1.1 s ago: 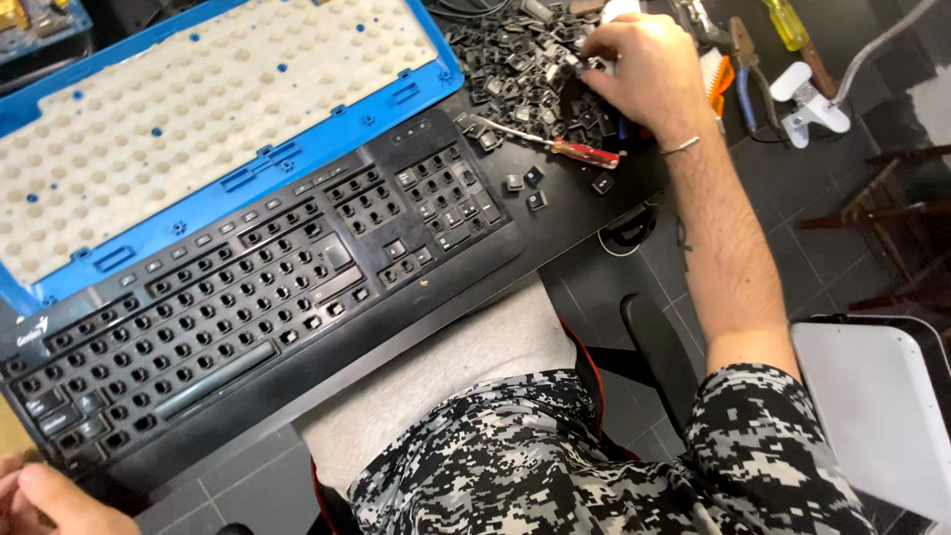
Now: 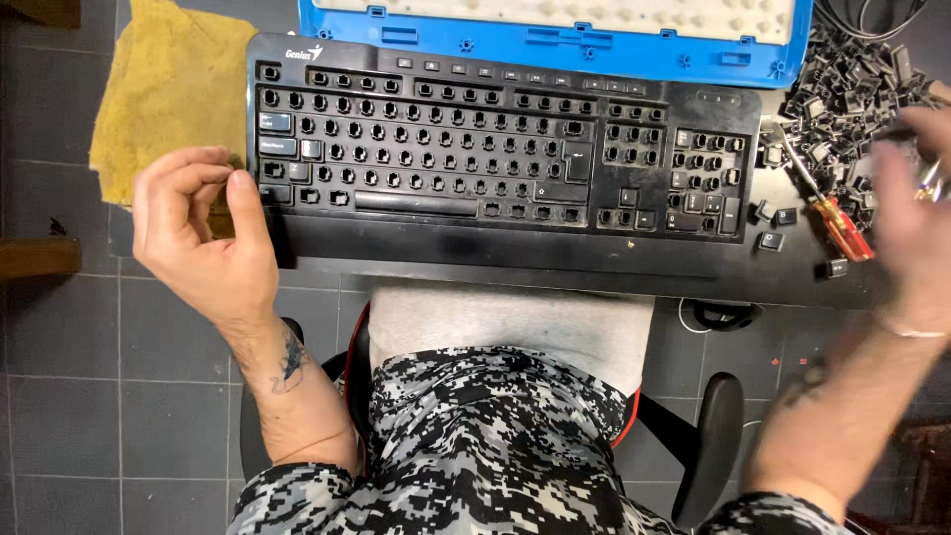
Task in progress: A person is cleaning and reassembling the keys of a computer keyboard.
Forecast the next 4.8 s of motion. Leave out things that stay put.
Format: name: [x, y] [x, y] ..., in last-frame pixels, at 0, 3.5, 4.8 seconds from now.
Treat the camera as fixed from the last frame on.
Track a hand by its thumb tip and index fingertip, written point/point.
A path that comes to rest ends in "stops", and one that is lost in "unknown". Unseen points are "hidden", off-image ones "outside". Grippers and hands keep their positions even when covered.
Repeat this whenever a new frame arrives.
right hand: [850, 154]/[858, 126] outside [695, 254]/[704, 243]

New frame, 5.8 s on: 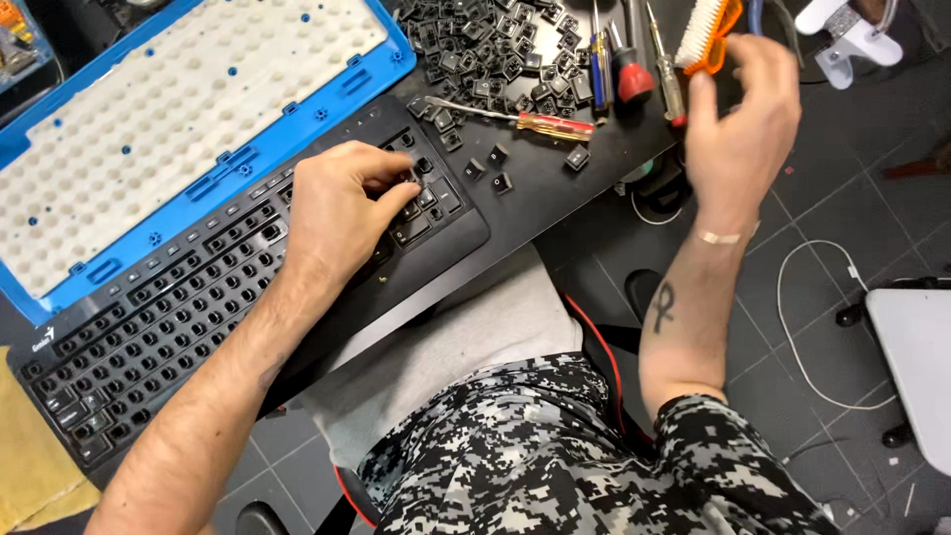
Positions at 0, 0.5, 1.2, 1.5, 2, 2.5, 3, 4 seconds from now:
orange brush with white bristles: [709, 34] [699, 17] [540, 258] [534, 246] [546, 236] [533, 260] [519, 274] [549, 238]
black keycap: [412, 177] [438, 224] [502, 254] [480, 253] [519, 240] [512, 230] [509, 232] hidden
left hand: [415, 186]/[413, 161] [445, 230]/[433, 189] [502, 262]/[465, 218] [488, 264]/[446, 220] [522, 248]/[484, 209] [504, 236]/[501, 215] [506, 234]/[503, 212] [415, 232]/[415, 221]
right hand: [704, 81]/[723, 45] [687, 48]/[722, 18] [551, 302]/[535, 243] [541, 265]/[528, 233] [545, 253]/[553, 229] [500, 294]/[536, 275] [506, 301]/[524, 299] [504, 274]/[541, 269]

